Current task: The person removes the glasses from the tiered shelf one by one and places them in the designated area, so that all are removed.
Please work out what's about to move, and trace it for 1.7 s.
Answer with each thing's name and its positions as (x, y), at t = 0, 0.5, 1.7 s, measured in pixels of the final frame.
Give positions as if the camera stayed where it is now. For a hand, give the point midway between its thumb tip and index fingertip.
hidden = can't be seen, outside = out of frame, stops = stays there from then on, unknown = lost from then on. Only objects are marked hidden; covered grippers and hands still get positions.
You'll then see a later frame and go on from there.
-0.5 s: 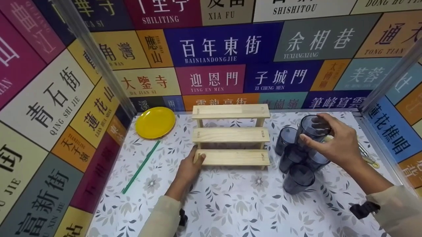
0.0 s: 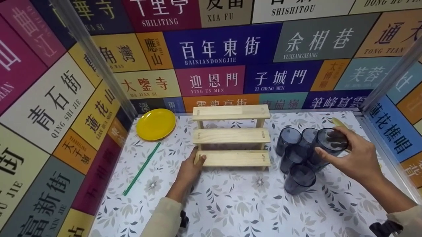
dark blue translucent glass: (327, 146) (338, 160) (326, 179)
right hand: (328, 136) (338, 151) (326, 175)

